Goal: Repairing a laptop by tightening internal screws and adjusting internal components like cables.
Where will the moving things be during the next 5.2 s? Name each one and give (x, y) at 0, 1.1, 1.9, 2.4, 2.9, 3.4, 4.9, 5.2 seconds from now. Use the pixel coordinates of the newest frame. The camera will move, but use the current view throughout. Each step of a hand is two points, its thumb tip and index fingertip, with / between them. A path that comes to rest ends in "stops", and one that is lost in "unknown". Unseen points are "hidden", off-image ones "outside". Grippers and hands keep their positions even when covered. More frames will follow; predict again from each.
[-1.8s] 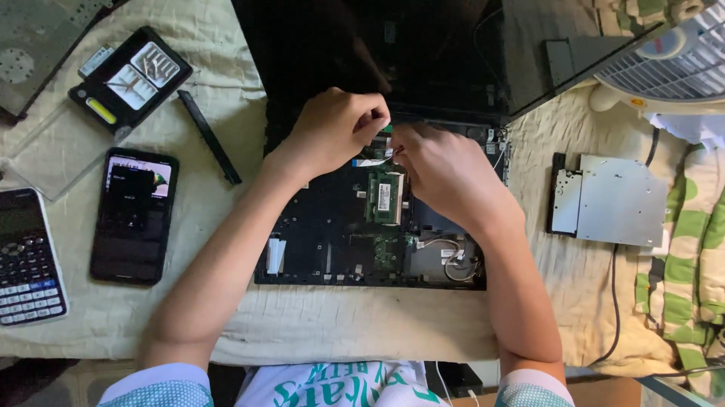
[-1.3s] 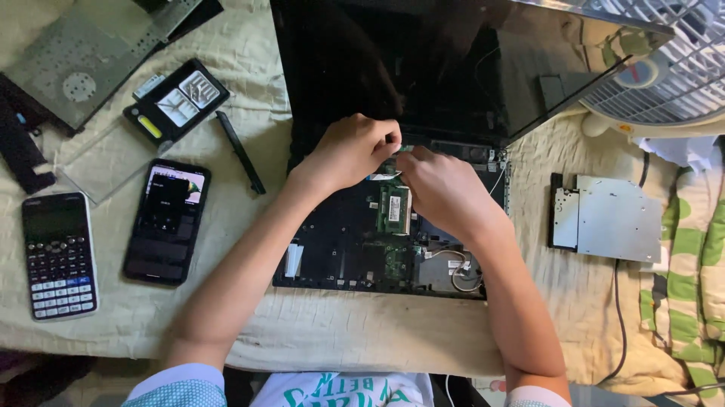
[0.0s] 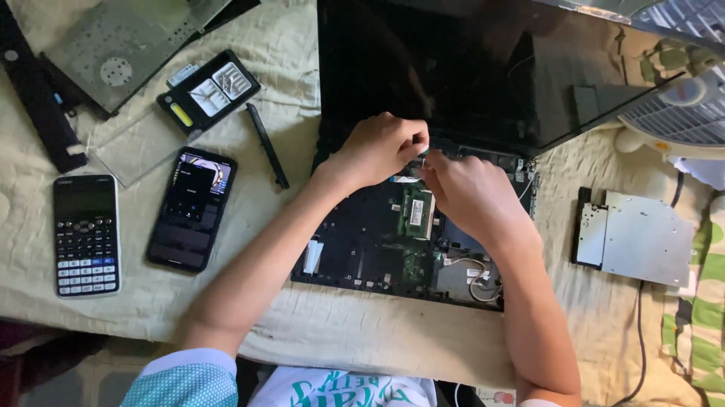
small white screwdriver: hidden hidden hidden hidden (452, 148) (439, 148) (427, 144) (427, 143)
left hand: (421, 147)/(416, 152) (422, 154)/(420, 151) (418, 155)/(419, 157) (429, 182)/(427, 166) (444, 167)/(448, 152) (443, 157)/(428, 154) (425, 166)/(434, 157) (425, 166)/(433, 159)
right hand: (430, 175)/(433, 167) (426, 178)/(427, 166) (439, 172)/(430, 152) (439, 173)/(443, 119) (438, 146)/(440, 108) (418, 153)/(426, 134) (254, 209)/(217, 182) (253, 205)/(218, 185)

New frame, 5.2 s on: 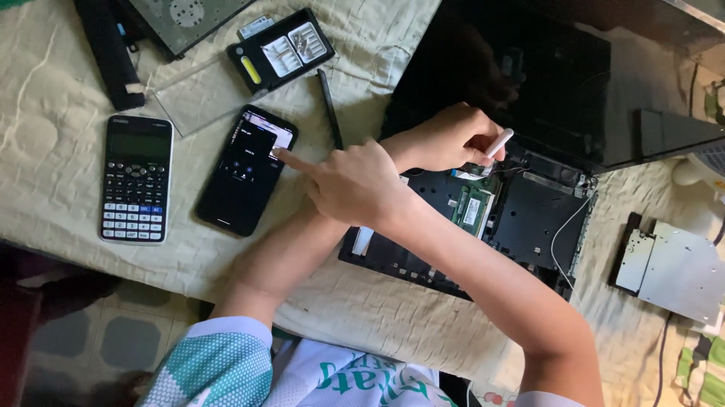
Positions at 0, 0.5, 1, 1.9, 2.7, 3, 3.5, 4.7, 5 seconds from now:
small white screwdriver: (498, 142) (500, 144) (503, 145) (527, 155) (544, 148) (539, 144) (530, 148) hidden hidden
left hand: (490, 165)/(502, 160) (491, 166)/(504, 161) (492, 167)/(499, 160) (502, 176)/(508, 158) (518, 134)/(509, 146) (519, 133)/(508, 148) (516, 133)/(510, 148) (516, 130)/(500, 146) (512, 132)/(496, 150)
right hand: (316, 177)/(281, 151) (318, 184)/(281, 149) (321, 196)/(306, 145) (521, 161)/(535, 159) (561, 144)/(561, 138) (551, 131)/(577, 148) (545, 150)/(541, 148) (526, 149)/(521, 145) (519, 147)/(533, 157)

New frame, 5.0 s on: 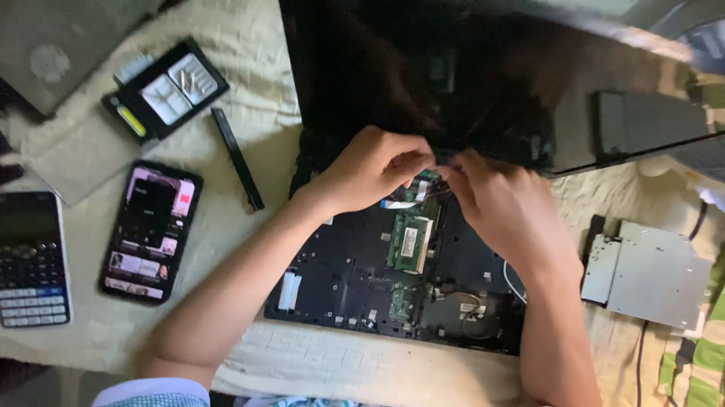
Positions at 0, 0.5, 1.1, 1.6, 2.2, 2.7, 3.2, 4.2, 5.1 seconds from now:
small white screwdriver: hidden hidden hidden hidden hidden hidden (476, 177) (431, 178) hidden
left hand: (431, 160)/(418, 181) (432, 159)/(429, 176) (428, 156)/(436, 167) (430, 154)/(441, 162) (426, 152)/(437, 162) (426, 154)/(437, 162) (373, 178)/(378, 164) (378, 183)/(378, 171) (377, 183)/(373, 176)
right hand: (446, 172)/(466, 180) (450, 177)/(451, 160) (452, 168)/(451, 133) (453, 162)/(457, 140) (454, 164)/(456, 154) (457, 164)/(456, 150) (477, 182)/(474, 164) (425, 179)/(422, 170) (426, 173)/(419, 165)

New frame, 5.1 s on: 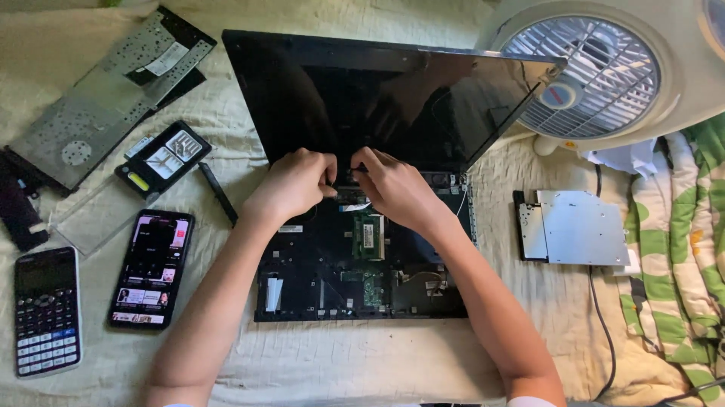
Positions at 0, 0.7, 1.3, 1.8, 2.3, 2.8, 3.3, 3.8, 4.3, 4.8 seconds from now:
left hand: (332, 193)/(327, 186) (331, 190)/(328, 183) (334, 190)/(325, 188) (334, 190)/(327, 184) (335, 191)/(324, 186) (332, 193)/(324, 187) (335, 188)/(328, 183) (356, 214)/(343, 207) (346, 218)/(340, 207) (350, 204)/(343, 203)
right hand: (360, 170)/(354, 166) (352, 168)/(346, 157) (349, 167)/(344, 154) (352, 165)/(345, 152) (355, 165)/(351, 157) (353, 169)/(350, 165) (351, 173)/(358, 173) (358, 192)/(358, 162) (380, 201)/(371, 193) (388, 204)/(377, 194)

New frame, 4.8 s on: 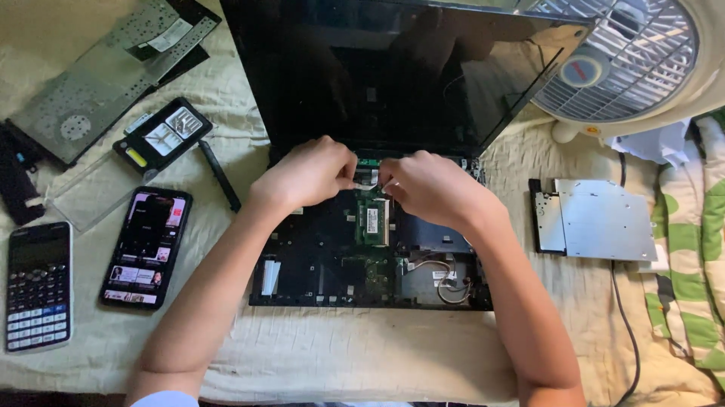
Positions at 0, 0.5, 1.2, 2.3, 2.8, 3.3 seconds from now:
small white screwdriver: (390, 184) (397, 170) (397, 139) (391, 144) (378, 154) (363, 175)
white ribbon cable with blue tip: (366, 185) (365, 165) (373, 160) (368, 153) (364, 150) (352, 192)
left hand: (353, 187)/(346, 186) (356, 153)/(351, 156) (374, 142)/(366, 139) (363, 129)/(360, 130) (362, 130)/(357, 131) (342, 152)/(336, 161)
right hand: (393, 187)/(382, 177) (400, 174)/(390, 159) (391, 149)/(390, 142) (376, 145)/(383, 146) (371, 152)/(381, 155) (356, 181)/(356, 184)

